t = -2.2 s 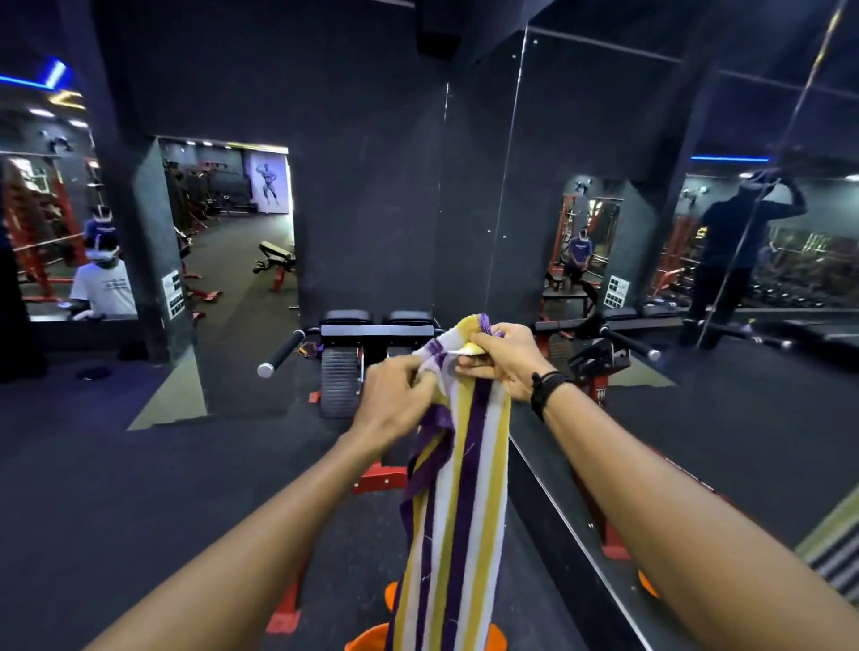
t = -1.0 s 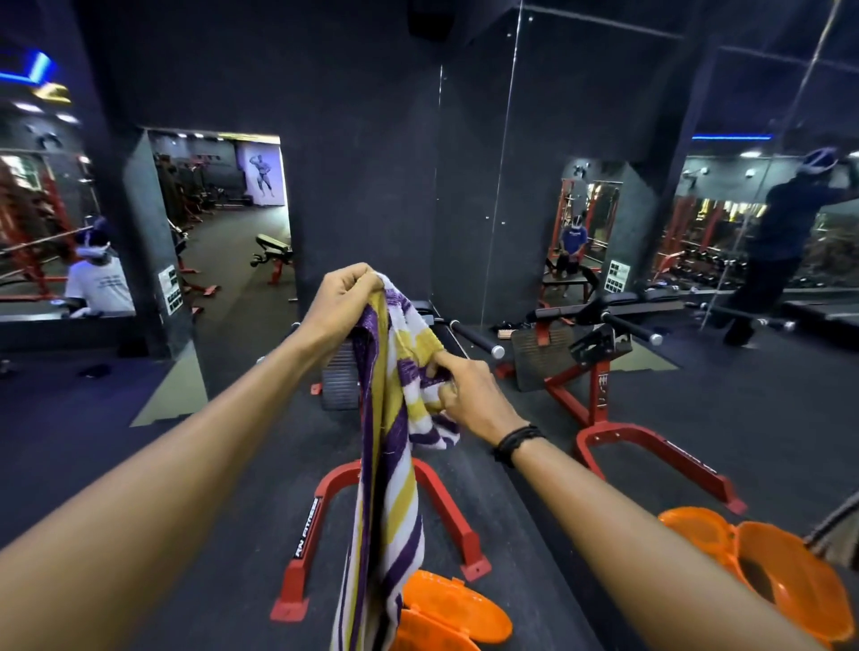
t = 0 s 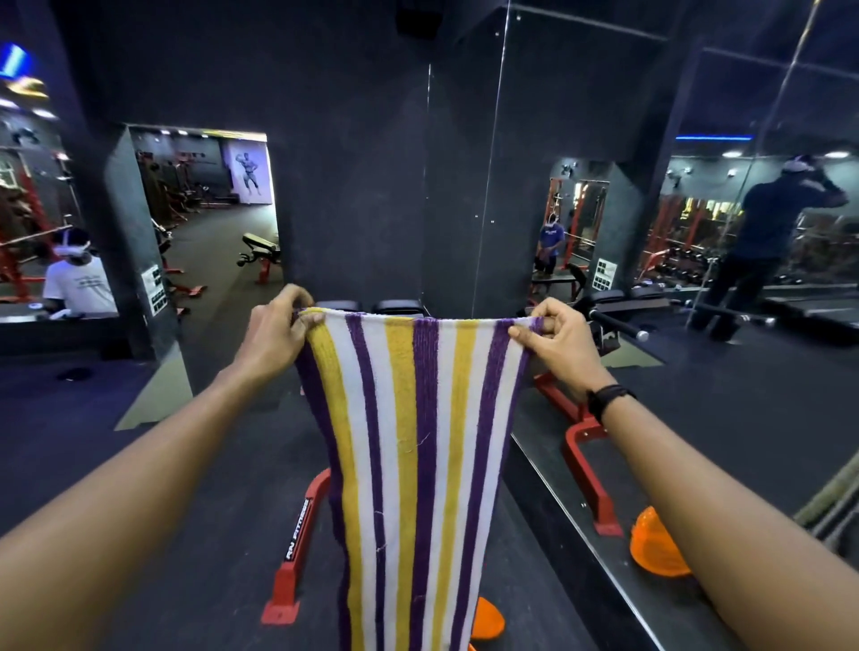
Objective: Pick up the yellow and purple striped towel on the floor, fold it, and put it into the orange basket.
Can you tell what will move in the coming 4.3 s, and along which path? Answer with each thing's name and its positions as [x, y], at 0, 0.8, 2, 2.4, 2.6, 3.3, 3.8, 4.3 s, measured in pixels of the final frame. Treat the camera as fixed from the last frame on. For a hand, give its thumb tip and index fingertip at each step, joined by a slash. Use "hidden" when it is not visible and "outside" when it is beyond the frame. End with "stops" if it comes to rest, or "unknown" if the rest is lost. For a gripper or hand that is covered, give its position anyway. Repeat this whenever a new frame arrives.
yellow and purple striped towel: [413, 483] [429, 526] [438, 471] [437, 501] [444, 454] [423, 425] [414, 449] [423, 460]
left hand: [314, 308]/[312, 313] [372, 383]/[368, 392] [384, 385]/[387, 377] [375, 356]/[380, 360] [372, 357]/[371, 351] [366, 316]/[354, 306] [346, 322]/[338, 309] [352, 348]/[332, 334]
right hand: [510, 334]/[530, 329] [500, 397]/[495, 403] [511, 380]/[497, 371] [515, 357]/[500, 357] [511, 364]/[502, 362] [505, 329]/[498, 324] [500, 329]/[501, 311] [509, 347]/[514, 340]

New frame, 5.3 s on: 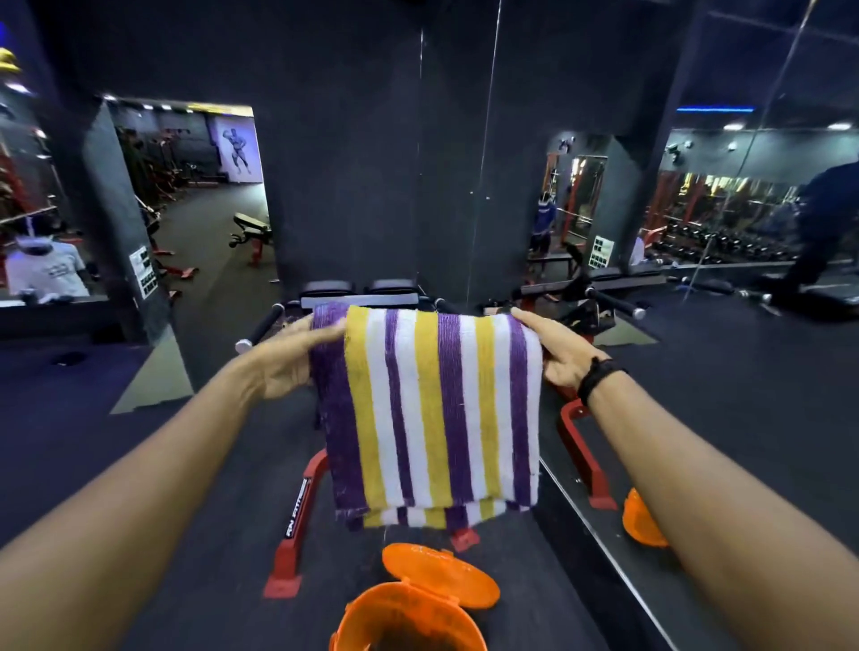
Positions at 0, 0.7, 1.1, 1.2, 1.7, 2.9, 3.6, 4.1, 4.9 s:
yellow and purple striped towel: [429, 413] [404, 430] [412, 404] [416, 409] [419, 427] [393, 332] [455, 430] [486, 560] [392, 647]
left hand: [346, 325]/[357, 325] [343, 369]/[331, 353] [346, 355]/[341, 348] [349, 341]/[331, 343] [408, 316]/[399, 334] [307, 279]/[313, 262] [351, 414]/[343, 381] [358, 531]/[357, 506] [375, 592]/[375, 572]
right hand: [508, 313]/[492, 326] [496, 353]/[499, 333] [492, 346]/[484, 330] [484, 342]/[481, 327] [395, 371]/[390, 349] [462, 337]/[446, 324] [448, 392]/[461, 393] [473, 536]/[491, 533] [442, 616]/[452, 597]

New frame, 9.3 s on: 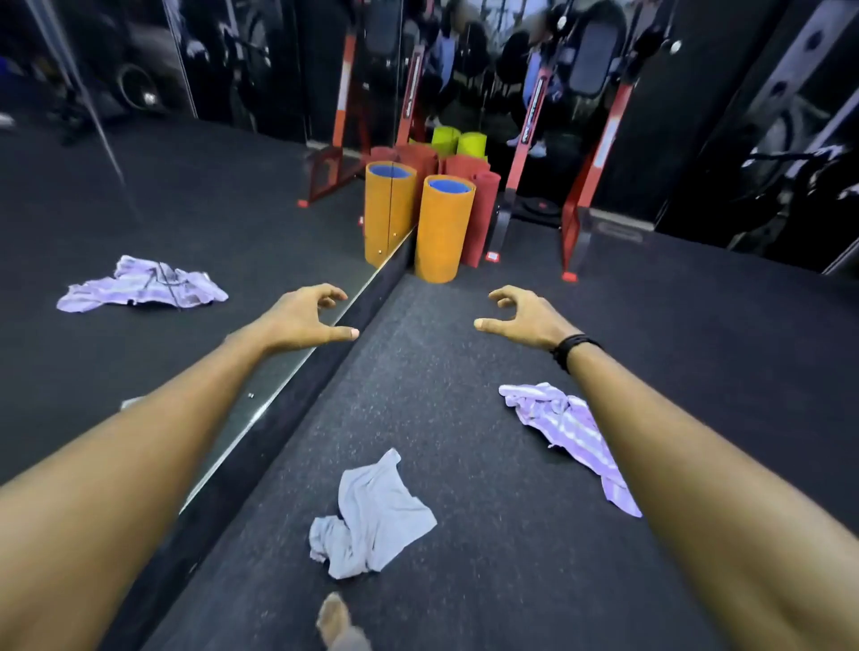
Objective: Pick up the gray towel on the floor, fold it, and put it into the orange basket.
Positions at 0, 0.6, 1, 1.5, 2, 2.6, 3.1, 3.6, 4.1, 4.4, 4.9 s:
gray towel: [372, 518] [372, 518] [370, 517] [375, 493] [396, 360] [349, 230] [78, 417] hidden hidden hidden hidden
left hand: [360, 338]/[349, 305] [377, 417]/[371, 405] [378, 487]/[374, 479] [379, 467]/[375, 459] [355, 308]/[342, 295] [175, 147]/[120, 107] unknown
right hand: [472, 327]/[488, 304] [426, 434]/[436, 428] [417, 498]/[423, 495] [411, 450]/[415, 462] [384, 284]/[390, 285] [261, 105]/[256, 105] outside unknown

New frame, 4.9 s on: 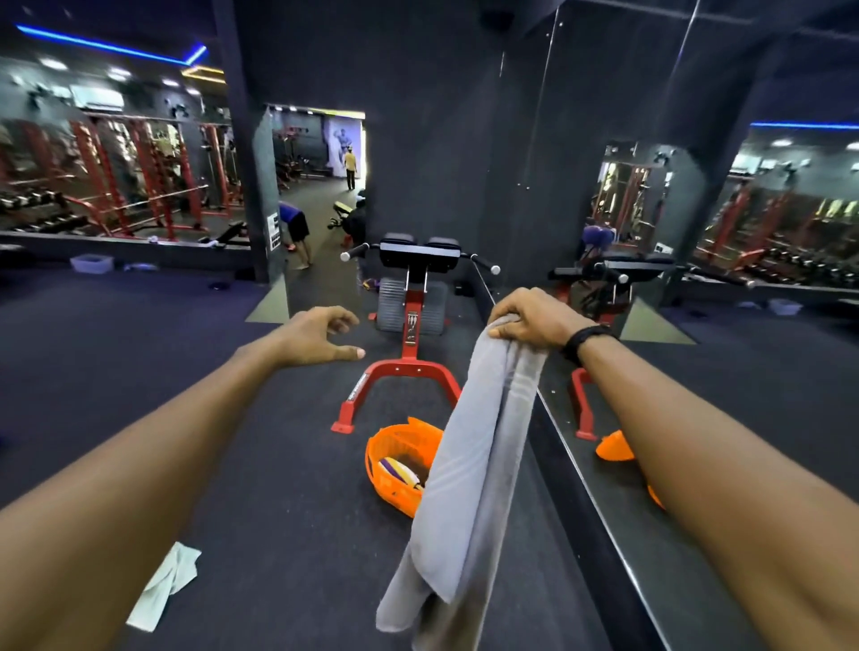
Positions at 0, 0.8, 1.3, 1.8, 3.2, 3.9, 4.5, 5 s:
gray towel: [466, 490] [452, 320] [459, 282] [443, 273] [435, 269] [434, 269] [444, 238] [441, 256]
left hand: [363, 356]/[357, 325] [451, 266]/[454, 257] [437, 254]/[425, 260] [451, 231]/[445, 234] [438, 219]/[438, 221] [409, 212]/[408, 213] [430, 214]/[427, 224] [428, 221]/[425, 229]
right hand: [492, 334]/[491, 335] [461, 245]/[459, 244] [505, 214]/[503, 214] [457, 233]/[470, 231] [442, 230]/[448, 235] [470, 219]/[474, 219] [467, 222]/[469, 229] [468, 225]/[470, 235]

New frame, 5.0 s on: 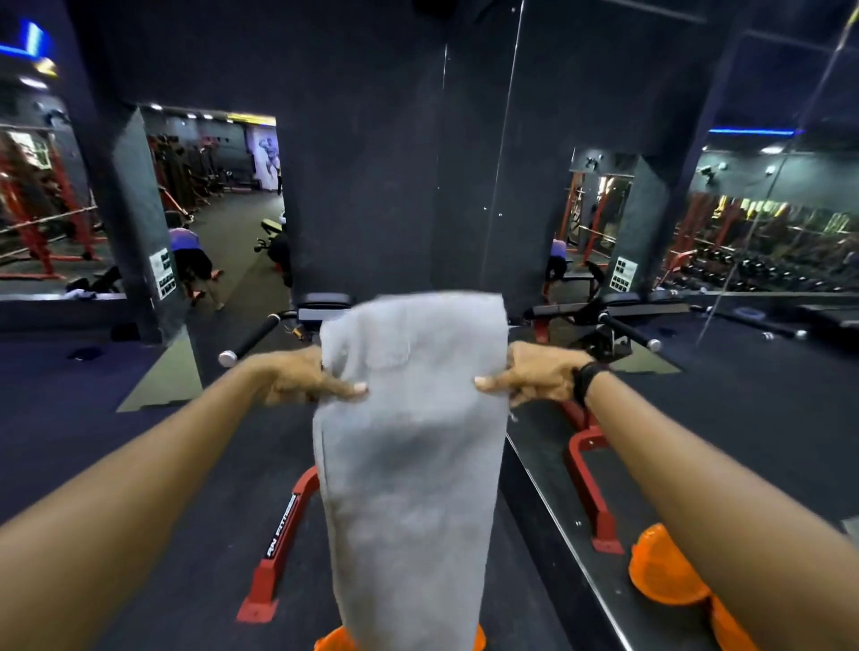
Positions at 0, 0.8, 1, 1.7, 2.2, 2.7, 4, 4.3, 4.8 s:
gray towel: [412, 463] [411, 469] [412, 463] [405, 458] [406, 465] [410, 367] [403, 395] [401, 404] [397, 382]
left hand: [372, 382]/[366, 378] [348, 346]/[348, 347] [348, 358]/[348, 362] [349, 369]/[346, 343] [354, 376]/[344, 365] [367, 344]/[362, 329] [362, 375]/[356, 358] [354, 408]/[323, 324] [340, 370]/[334, 351]
right hand: [477, 377]/[471, 376] [479, 349]/[468, 347] [480, 356]/[474, 354] [483, 364]/[485, 331] [483, 366]/[488, 355] [471, 351]/[467, 340] [461, 374]/[465, 356] [464, 409]/[468, 348] [468, 369]/[460, 349]

